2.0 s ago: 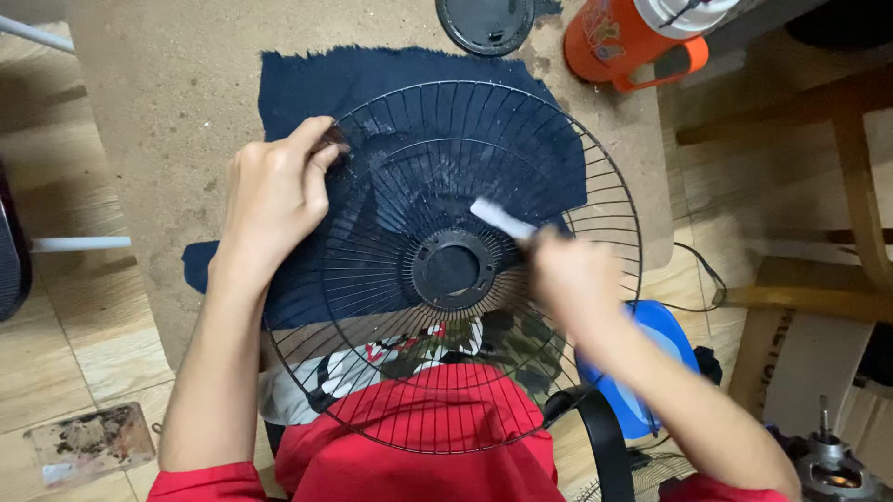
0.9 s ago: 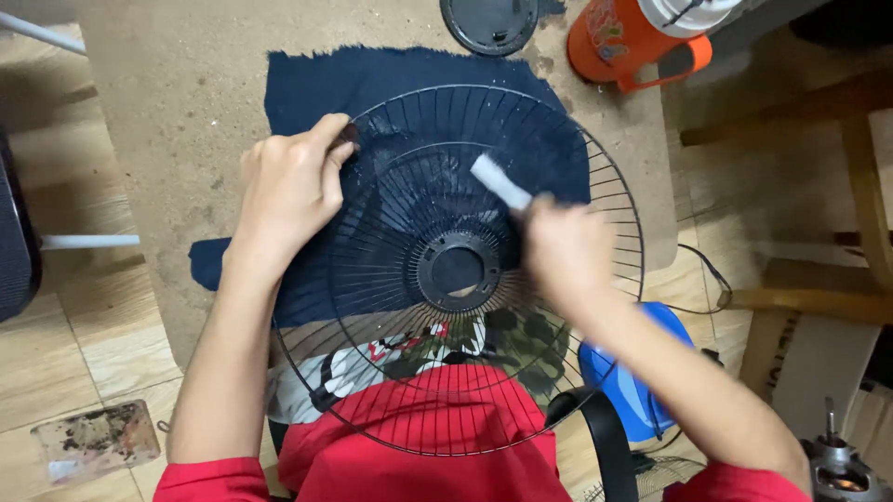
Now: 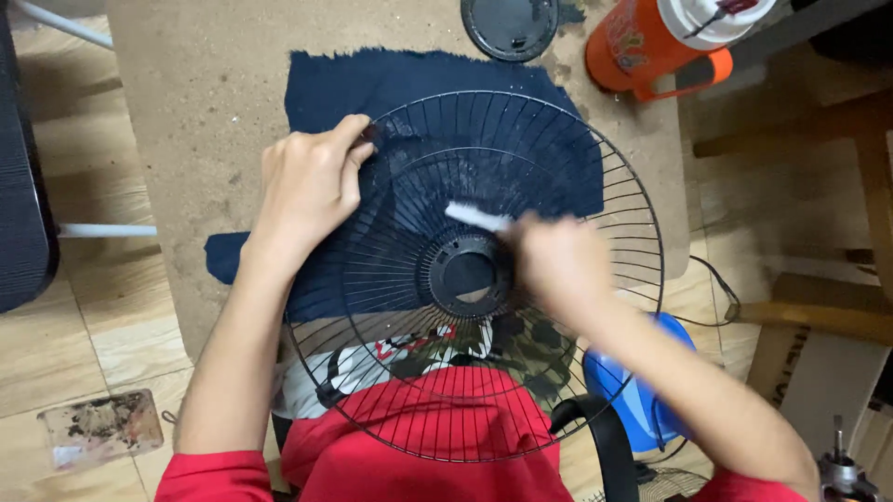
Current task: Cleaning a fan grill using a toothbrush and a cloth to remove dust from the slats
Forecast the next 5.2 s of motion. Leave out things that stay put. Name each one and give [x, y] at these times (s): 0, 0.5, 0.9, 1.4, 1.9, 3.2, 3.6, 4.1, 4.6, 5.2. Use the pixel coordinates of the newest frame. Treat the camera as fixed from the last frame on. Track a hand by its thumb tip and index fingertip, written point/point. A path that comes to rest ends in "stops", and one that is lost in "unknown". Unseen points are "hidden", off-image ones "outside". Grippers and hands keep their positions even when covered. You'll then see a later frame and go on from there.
black wire fan grill: [469, 276] [467, 275] [470, 267] [481, 256] [477, 248] [466, 245] [465, 246] [465, 243] [462, 244] [465, 253]
white toothbrush: [502, 224] [467, 244] [535, 202] [538, 217] [585, 204] [562, 200] [537, 222] [572, 184] [558, 193] [541, 164]
left hand: [364, 148]/[366, 132] [360, 151]/[364, 136] [349, 155]/[355, 141] [352, 166]/[358, 151] [320, 206]/[332, 196] [263, 224]/[251, 205] [329, 166]/[346, 169] [301, 191]/[323, 189] [297, 201]/[316, 198] [298, 206]/[320, 202]
right hand: [509, 231]/[534, 246] [476, 255]/[497, 261] [541, 213]/[572, 225] [542, 235]/[565, 238] [593, 216]/[617, 240] [570, 209]/[596, 236] [542, 234]/[565, 251] [580, 196]/[608, 220] [571, 220]/[583, 225] [553, 173]/[577, 196]

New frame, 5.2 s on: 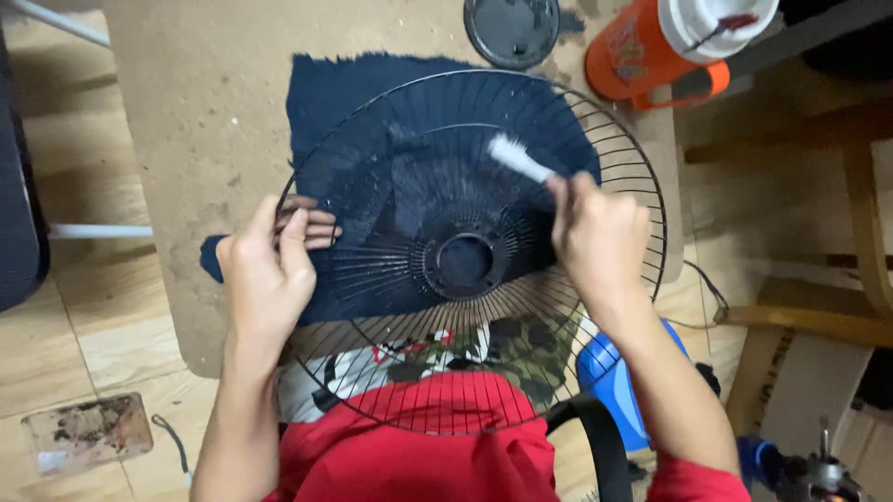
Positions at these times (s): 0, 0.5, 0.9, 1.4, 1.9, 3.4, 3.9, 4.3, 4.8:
black wire fan grill: [465, 259] [461, 258] [461, 267] [460, 264] [457, 258] [440, 238] [430, 218] [420, 214] [421, 210]
white toothbrush: [541, 173] [536, 188] [566, 197] [561, 201] [534, 230] [548, 222] [494, 244] [451, 307] [441, 303]
left hand: [300, 214]/[322, 209] [297, 211]/[317, 211] [294, 218]/[315, 218] [295, 221]/[316, 218] [287, 225]/[305, 221] [254, 250]/[269, 238] [245, 267]/[261, 253] [238, 286]/[253, 280] [235, 290]/[252, 277]
right hand: [553, 182]/[576, 205] [540, 199]/[564, 226] [572, 213]/[603, 234] [563, 217]/[595, 237] [536, 248]/[557, 260] [554, 240]/[571, 256] [486, 261]/[507, 284] [450, 323]/[471, 344] [454, 323]/[467, 337]

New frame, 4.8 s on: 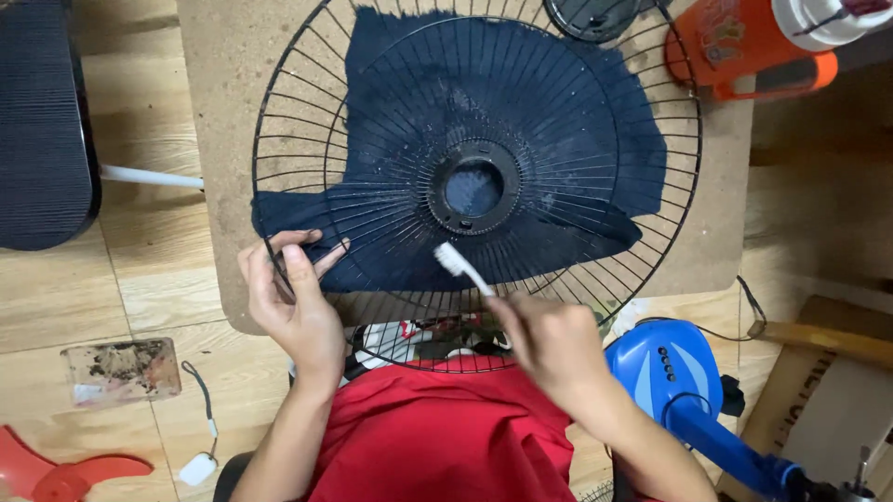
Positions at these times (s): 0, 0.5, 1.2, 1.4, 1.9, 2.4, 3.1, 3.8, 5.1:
black wire fan grill: [472, 187] [493, 180] [530, 170] [537, 169] [527, 162] [532, 165] [526, 164] stops
white toothbrush: [483, 284] [527, 286] [518, 286] [526, 269] [518, 282] [511, 292] [505, 282] [502, 275] [581, 273]
left hand: [285, 249]/[301, 237] [283, 223]/[319, 225] [298, 181]/[329, 189] [300, 176]/[334, 187] [295, 175]/[329, 183] [304, 169]/[335, 184] [302, 170]/[335, 185] [295, 178]/[329, 196] [298, 169]/[327, 191]
right hand: [495, 306]/[506, 323] [556, 300]/[553, 300] [547, 309]/[550, 318] [554, 290]/[563, 288] [533, 291]/[550, 303] [526, 302]/[539, 309] [521, 297]/[525, 305] [517, 297]/[531, 296] [617, 288]/[630, 293]

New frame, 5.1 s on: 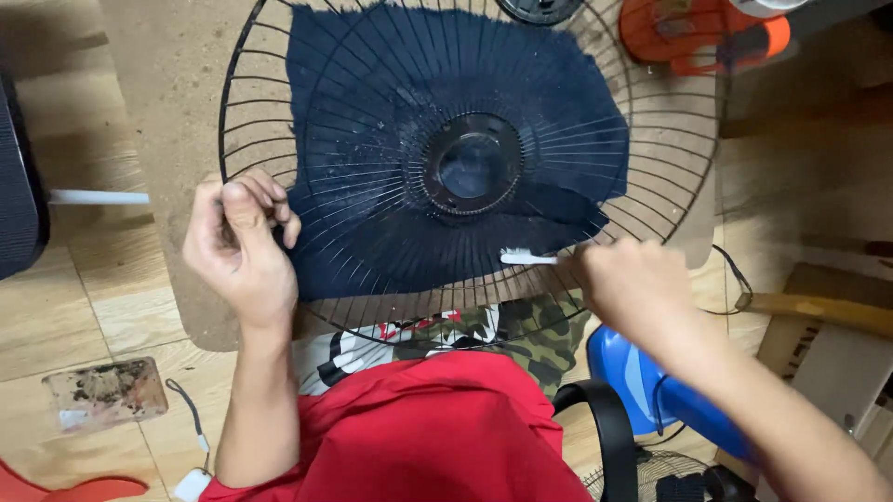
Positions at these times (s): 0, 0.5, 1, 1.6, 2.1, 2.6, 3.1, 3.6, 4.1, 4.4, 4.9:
black wire fan grill: [470, 163] [472, 160] [450, 153] [445, 153] [443, 153] [437, 156] [450, 164] [462, 165] [455, 179] [455, 198] [475, 238]
white toothbrush: [551, 259] [534, 235] [554, 230] outside [743, 53] [564, 138] [435, 199] [436, 178] [456, 95] [451, 147] [480, 141]
left hand: [225, 184]/[265, 203] [221, 185]/[261, 204] [215, 185]/[250, 205] [216, 177]/[257, 196] [216, 172]/[260, 190] [214, 182]/[266, 199] [221, 197]/[276, 222] [237, 194]/[284, 221] [253, 191]/[291, 219] [260, 196]/[302, 224] [307, 204]/[333, 239]
right hand: [588, 272]/[602, 276] [555, 251]/[573, 252] [585, 220]/[599, 228] outside outside unknown

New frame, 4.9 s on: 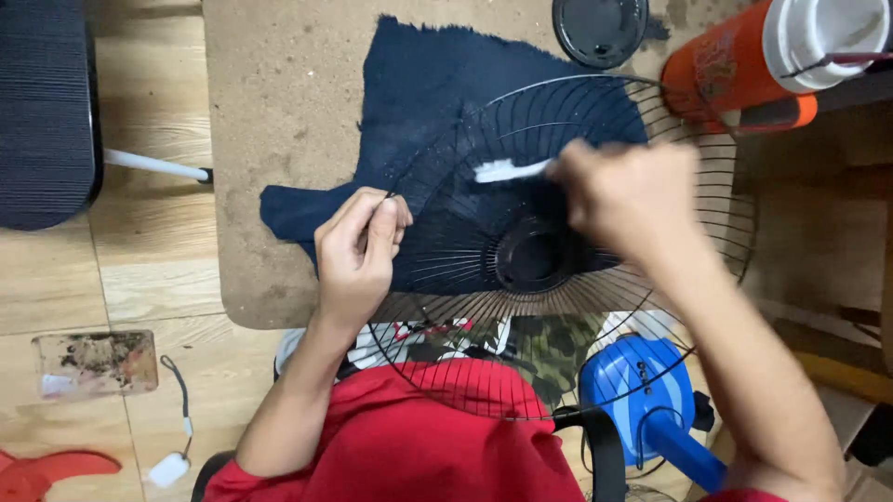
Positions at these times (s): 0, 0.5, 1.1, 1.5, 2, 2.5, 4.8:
black wire fan grill: [534, 254] [529, 259] [525, 262] [529, 262] [530, 265] [529, 263] [519, 237]
white toothbrush: [537, 169] [558, 180] [524, 218] [500, 266] [495, 259] [549, 169] [772, 127]
left hand: [386, 199]/[400, 235] [390, 178]/[402, 215] [391, 174]/[405, 210] [392, 173]/[406, 209] [394, 174]/[407, 209] [392, 173]/[408, 208] [333, 231]/[356, 253]
right hand: [570, 194]/[576, 197] [562, 237]/[575, 216] [550, 232]/[555, 227] [540, 264]/[537, 255] [534, 250]/[532, 245] [558, 196]/[573, 195] [801, 217]/[791, 149]

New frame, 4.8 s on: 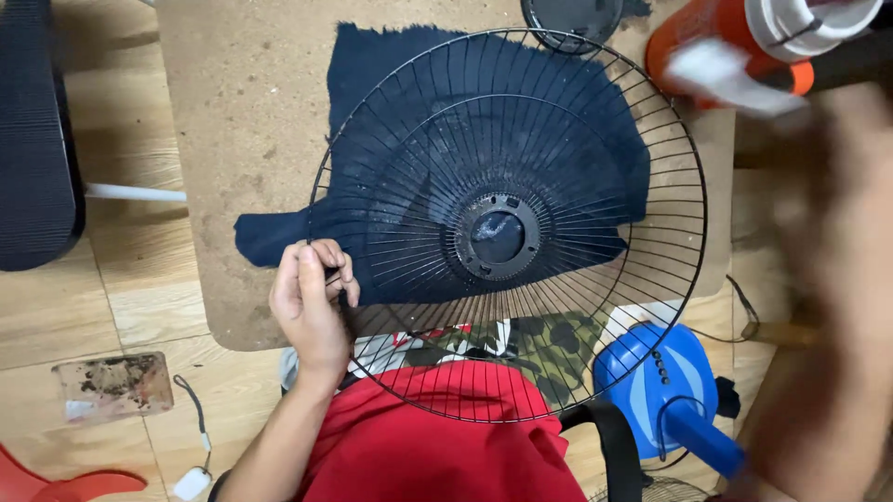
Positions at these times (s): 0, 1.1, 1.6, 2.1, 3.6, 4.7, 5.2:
black wire fan grill: [497, 236] [245, 146] [433, 174] [433, 177] [446, 159] stops
white toothbrush: [760, 95] outside [858, 121] [790, 68] [574, 215] [593, 215] [528, 210]
left hand: [301, 248]/[329, 267] [326, 386]/[317, 357] [485, 362]/[476, 357] [410, 321]/[342, 274] [421, 282]/[372, 239] [413, 279]/[370, 233] [412, 278]/[371, 235]
right hand: [800, 191]/[783, 118] outside unknown

